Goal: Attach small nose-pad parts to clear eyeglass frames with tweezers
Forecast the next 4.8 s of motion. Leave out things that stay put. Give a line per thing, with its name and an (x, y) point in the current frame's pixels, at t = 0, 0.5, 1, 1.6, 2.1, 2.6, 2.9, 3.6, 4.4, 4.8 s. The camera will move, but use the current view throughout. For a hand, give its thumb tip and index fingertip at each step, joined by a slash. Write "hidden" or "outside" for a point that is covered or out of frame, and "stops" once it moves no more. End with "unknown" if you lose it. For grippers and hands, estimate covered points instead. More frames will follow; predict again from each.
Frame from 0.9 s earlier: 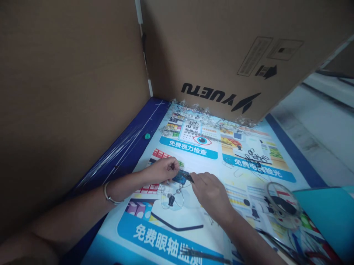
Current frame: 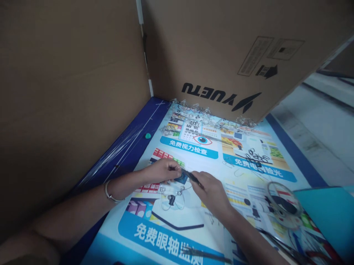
left hand: (182, 174)/(179, 177) (178, 167)/(178, 165) (178, 171)/(181, 173) (179, 172)/(181, 175) (180, 171)/(181, 173) (181, 171)/(181, 175) (181, 171)/(181, 175) (181, 172)/(182, 177) (181, 173)/(180, 178) (178, 171)/(179, 179)
right hand: (193, 181)/(190, 175) (193, 180)/(190, 174) (193, 180)/(190, 176) (196, 178)/(193, 173) (194, 184)/(190, 177) (197, 184)/(197, 183) stops

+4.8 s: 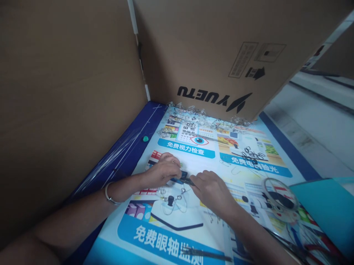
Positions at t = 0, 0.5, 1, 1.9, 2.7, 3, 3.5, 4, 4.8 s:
right hand: (193, 183)/(192, 183) (195, 183)/(196, 186) (196, 182)/(197, 185) (197, 182)/(198, 186) (198, 184)/(197, 188) stops

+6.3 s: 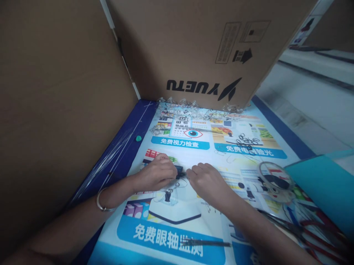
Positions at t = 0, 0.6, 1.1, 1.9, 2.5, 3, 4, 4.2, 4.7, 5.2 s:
thin wire strand with clear beads: (175, 187) (174, 188) (175, 192) (175, 194) (174, 193) (172, 196) stops
left hand: (172, 178)/(175, 181) (171, 181)/(175, 183) (172, 167)/(171, 170) (173, 172)/(172, 173) (172, 179)/(168, 181) (169, 185)/(163, 184) (172, 181)/(166, 183) (169, 176)/(166, 179) (169, 172)/(174, 170) (171, 174)/(171, 176)
right hand: (193, 176)/(193, 180) (191, 174)/(192, 175) (192, 174)/(192, 175) (195, 179)/(195, 182) (194, 179)/(193, 183) (193, 182)/(192, 185) (197, 182)/(196, 188) (198, 183)/(196, 186) (196, 181)/(194, 185) (193, 181)/(194, 185)

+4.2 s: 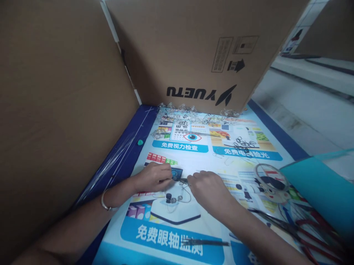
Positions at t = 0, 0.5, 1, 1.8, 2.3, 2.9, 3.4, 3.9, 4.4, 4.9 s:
left hand: (170, 178)/(167, 181) (170, 174)/(174, 172) (171, 176)/(172, 178) (172, 174)/(172, 175) (170, 176)/(171, 177) (173, 172)/(172, 175) stops
right hand: (197, 185)/(195, 188) (196, 183)/(194, 187) (193, 182)/(193, 186) (192, 183)/(191, 187) (193, 182)/(191, 186) (194, 181)/(193, 184) (194, 180)/(193, 178) (192, 184)/(193, 185) stops

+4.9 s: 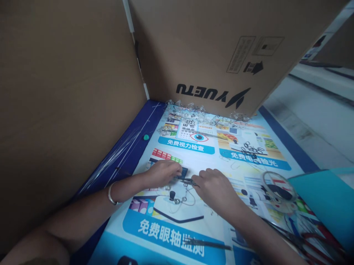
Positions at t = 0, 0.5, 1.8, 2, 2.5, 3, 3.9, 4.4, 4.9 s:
small black needle-nose pliers: (190, 182) (189, 178) (189, 179) (189, 179) (191, 177) (191, 178) (211, 180) (222, 195) (221, 199)
left hand: (178, 172)/(178, 175) (175, 169)/(177, 173) (176, 171)/(176, 175) (176, 172)/(177, 176) (176, 170)/(178, 173) (178, 172)/(177, 173) (179, 171)/(178, 172) (176, 166)/(177, 166) (177, 166)/(178, 167)
right hand: (197, 183)/(198, 185) (194, 180)/(194, 179) (192, 181)/(194, 182) (192, 182)/(193, 182) (194, 181)/(196, 183) (194, 182)/(196, 184) (215, 181)/(215, 183) (229, 194)/(229, 198) (238, 203)/(230, 205)

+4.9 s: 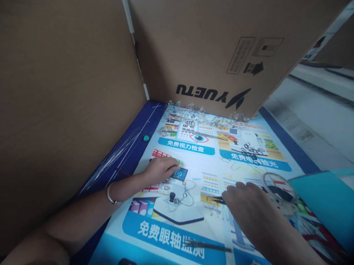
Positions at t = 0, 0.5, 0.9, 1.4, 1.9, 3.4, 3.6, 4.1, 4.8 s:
small black needle-nose pliers: (221, 200) (220, 190) (219, 192) (217, 197) (218, 195) (193, 174) (192, 176) (199, 173) (196, 174)
right hand: (238, 204)/(230, 207) (236, 190)/(232, 197) (229, 192)/(228, 195) (232, 200)/(227, 205) (237, 200)/(230, 204) (197, 179)/(197, 179) (194, 180)/(195, 181) (199, 177)/(199, 176) (197, 178)/(196, 176)

